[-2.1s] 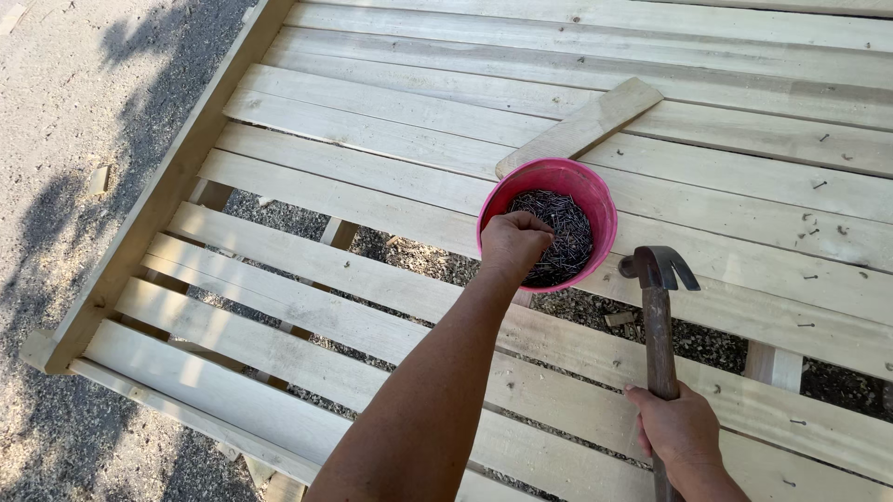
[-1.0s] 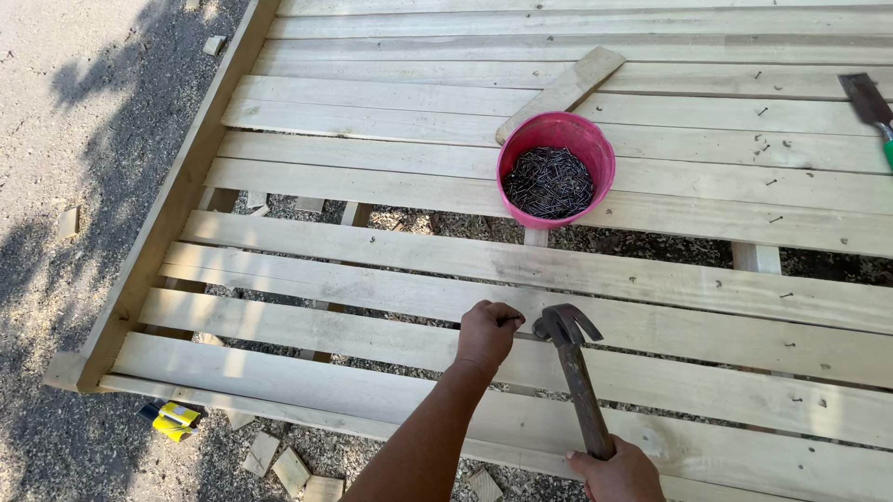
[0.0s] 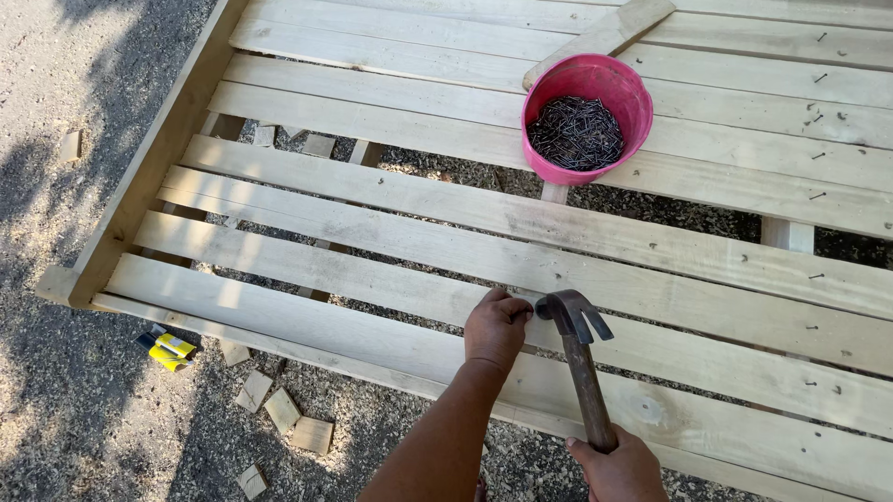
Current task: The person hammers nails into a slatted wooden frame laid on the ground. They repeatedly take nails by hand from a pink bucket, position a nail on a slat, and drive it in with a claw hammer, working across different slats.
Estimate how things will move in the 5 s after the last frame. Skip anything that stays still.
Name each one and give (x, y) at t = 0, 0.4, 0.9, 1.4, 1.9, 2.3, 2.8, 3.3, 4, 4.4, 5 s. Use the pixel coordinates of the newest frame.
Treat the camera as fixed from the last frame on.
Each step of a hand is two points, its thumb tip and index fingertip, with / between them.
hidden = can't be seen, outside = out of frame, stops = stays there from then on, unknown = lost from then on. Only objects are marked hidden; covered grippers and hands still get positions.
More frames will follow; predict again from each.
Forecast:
claw hammer: (583, 370) (594, 373) (586, 380) (581, 374) (575, 367) (577, 376) (585, 365) (600, 309) (581, 324) (581, 324) (586, 316)
left hand: (527, 313)/(530, 309) (531, 314)/(534, 313) (534, 316)/(536, 315) (512, 308)/(520, 307) (515, 312)/(523, 308) (515, 314)/(522, 313) (517, 319)/(525, 318) (506, 286)/(506, 284) (555, 202)/(552, 198) (566, 180)/(565, 179) (563, 180)/(565, 178)
right hand: (569, 440)/(585, 447) (581, 446)/(601, 442) (585, 455)/(603, 445) (574, 443)/(591, 433) (565, 443)/(581, 439) (569, 453)/(589, 436) (579, 442)/(597, 432) (606, 360)/(626, 366) (598, 358)/(617, 370) (601, 360)/(619, 370) (606, 355)/(624, 366)

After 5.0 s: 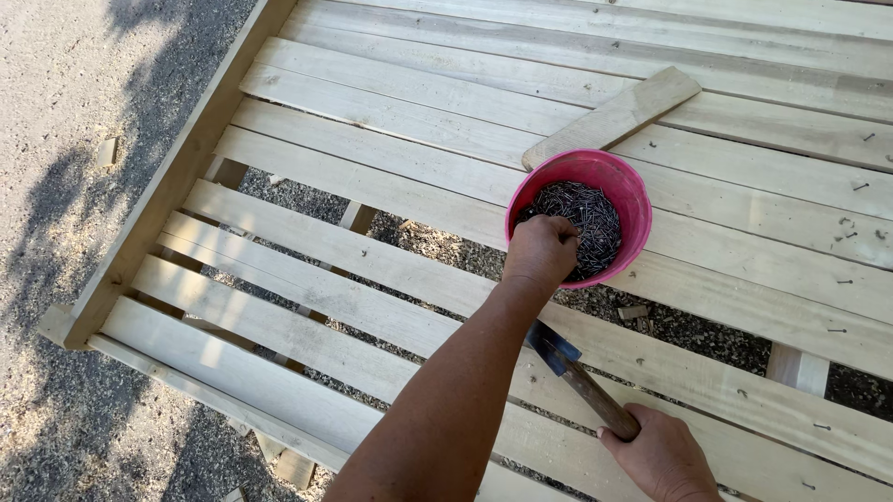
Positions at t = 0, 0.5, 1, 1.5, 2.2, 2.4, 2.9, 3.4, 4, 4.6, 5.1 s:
claw hammer: (583, 383) (572, 389) (568, 393) (583, 383) (595, 402) (588, 413) (583, 415) (591, 417) (577, 405) (590, 402) (592, 404)
small steel nail: hidden hidden (586, 236) (574, 236) (515, 358) (519, 361) (517, 366) stops
left hand: (573, 240)/(575, 237) (567, 258)/(578, 249) (579, 244)/(581, 242) (569, 242)/(577, 230) (534, 333)/(536, 329) (540, 333)/(542, 329) (534, 330)/(536, 328) (535, 335)/(537, 334) (530, 336)/(533, 335) (516, 332)/(523, 332) (514, 333)/(523, 333)
right hand: (599, 430)/(618, 444) (592, 439)/(612, 444) (591, 442)/(611, 449) (602, 433)/(620, 439) (575, 474)/(596, 494) (567, 487)/outside (557, 485)/outside (561, 485)/(580, 501) (557, 476)/(580, 488) (575, 475)/(603, 471) (574, 479)/(601, 478)

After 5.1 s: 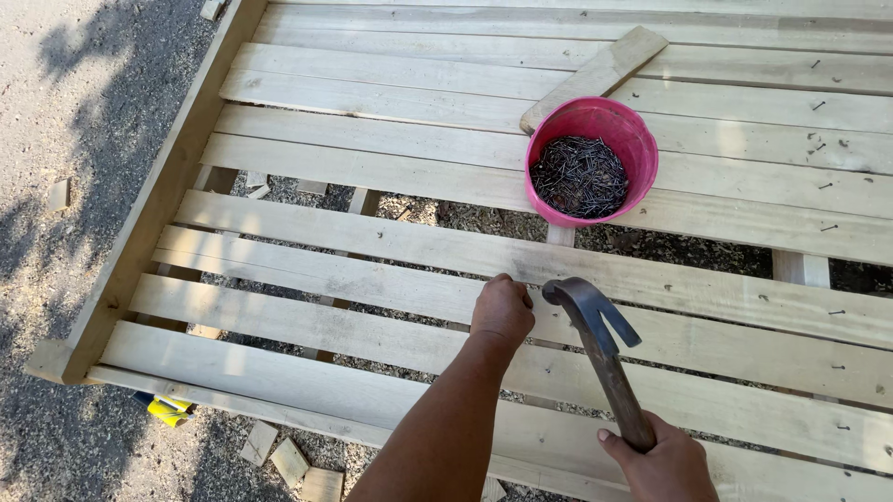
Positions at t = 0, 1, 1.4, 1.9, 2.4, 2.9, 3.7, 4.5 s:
claw hammer: (606, 363) (603, 330) (585, 348) (583, 354) (592, 349) (600, 345) (615, 331) (611, 343)
small steel nail: hidden hidden hidden hidden (567, 194) (571, 187) (539, 264) (545, 275)
left hand: (520, 308)/(528, 307) (554, 231)/(557, 230) (540, 232)/(535, 228) (541, 219)/(545, 212) (559, 205)/(556, 205) (563, 199)/(559, 197) (533, 266)/(533, 263) (540, 278)/(544, 273)
right hand: (604, 437)/(627, 433) (617, 389)/(632, 388) (606, 404)/(616, 396) (605, 411)/(612, 408) (614, 406)/(624, 405) (622, 401)/(631, 402) (622, 396)/(640, 409) (609, 408)/(634, 420)

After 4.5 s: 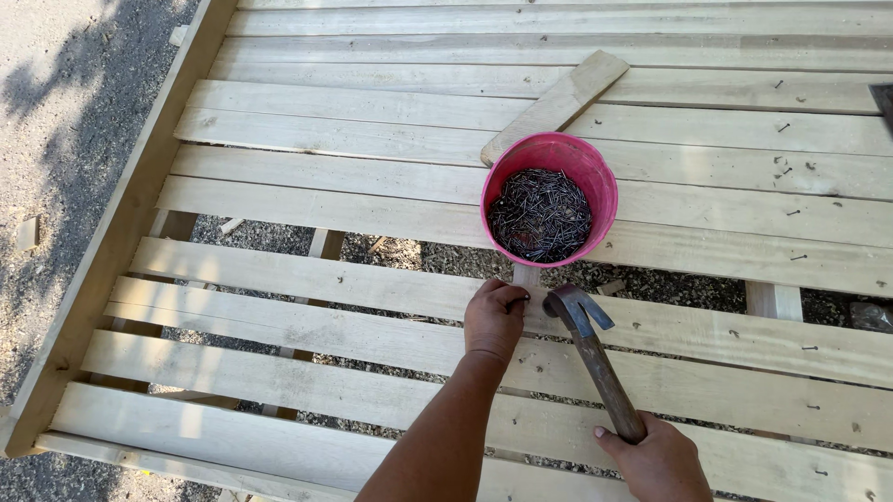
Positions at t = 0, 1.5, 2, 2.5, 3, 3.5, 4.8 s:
claw hammer: (597, 363) (596, 347) (593, 343) (594, 347) (612, 355) (595, 372) (573, 378)
pink bucket of nails: (548, 199) (548, 199) (548, 199) (548, 199) (548, 199) (548, 199) (602, 151)
left hand: (522, 300)/(525, 294) (511, 297)/(516, 296) (507, 296)/(514, 293) (501, 297)/(508, 295) (501, 250)/(502, 247) (531, 228)/(530, 226) (578, 156)/(575, 163)
right hand: (597, 431)/(624, 442) (604, 415)/(623, 413) (610, 419)/(623, 406) (613, 421)/(625, 404) (631, 421)/(643, 408) (617, 435)/(628, 420) (584, 428)/(593, 429)

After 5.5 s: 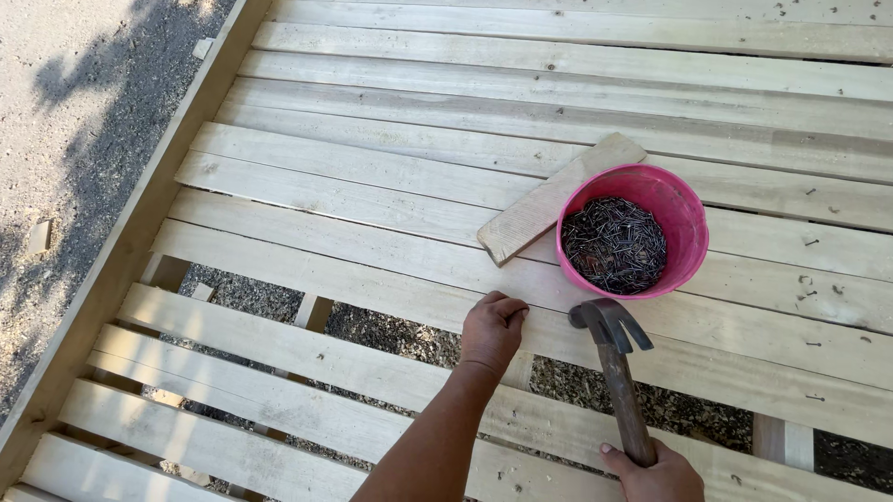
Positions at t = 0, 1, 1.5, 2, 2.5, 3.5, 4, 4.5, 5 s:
claw hammer: (618, 379) (608, 406) (611, 402) (609, 390) (593, 382) (587, 363) (591, 358) (595, 369) (593, 400)
short wooden offcut: (560, 197) (560, 197) (560, 197) (560, 197) (560, 197) (560, 197) (560, 197) (587, 163) (584, 167)
left hand: (522, 310)/(523, 308) (531, 322)/(531, 309) (530, 313)/(531, 309) (537, 317)/(539, 315) (534, 318)/(536, 316) (520, 315)/(523, 313) (516, 313)/(519, 312) (535, 228)/(516, 187) (614, 273)/(615, 266)
right hand: (607, 451)/(627, 460) (595, 471)/(618, 476) (600, 470)/(623, 476) (599, 459)/(625, 463) (589, 449)/(612, 447) (592, 425)/(613, 425) (599, 427)/(620, 432) (599, 422)/(619, 423) (594, 437)/(611, 435)

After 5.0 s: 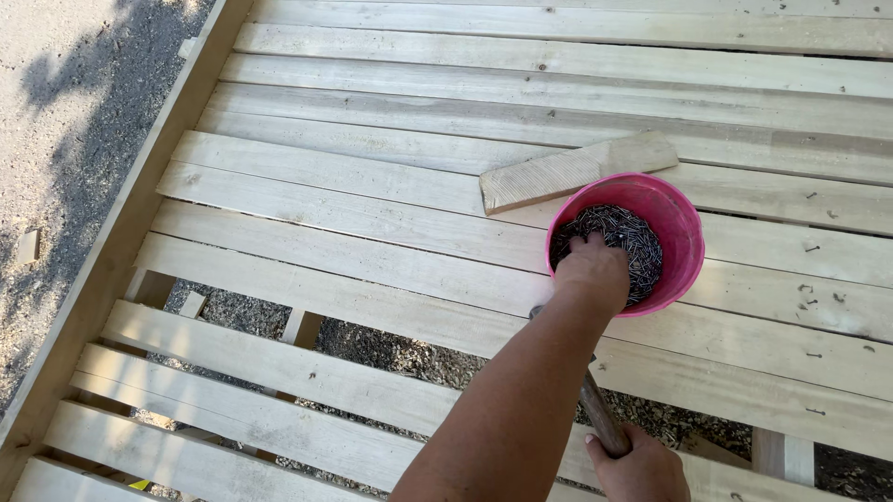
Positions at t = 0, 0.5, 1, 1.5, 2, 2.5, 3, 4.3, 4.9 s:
claw hammer: (592, 402) (589, 384) (591, 349) (616, 322) (617, 350) (613, 349) (613, 351) (591, 347) (589, 341)
pink bucket of nails: (625, 244) (625, 244) (633, 238) (675, 214) stops
small steel nail: hidden hidden hidden (541, 229) (514, 290) (521, 285) (528, 280) (531, 283) (533, 291)
left hand: (611, 275)/(612, 267) (609, 266)/(623, 264) (590, 243)/(600, 213) (543, 222)/(543, 215) (507, 294)/(507, 287) (511, 286)/(517, 281) (527, 280)/(529, 277) (531, 285)/(536, 282) (518, 291)/(522, 291)
right hand: (592, 440)/(611, 437) (590, 432)/(606, 433) (587, 400)/(607, 419) (592, 354)/(610, 374) (601, 405)/(622, 427) (598, 406)/(615, 430) (596, 406)/(614, 431) (584, 411)/(607, 431) (576, 398)/(593, 415)

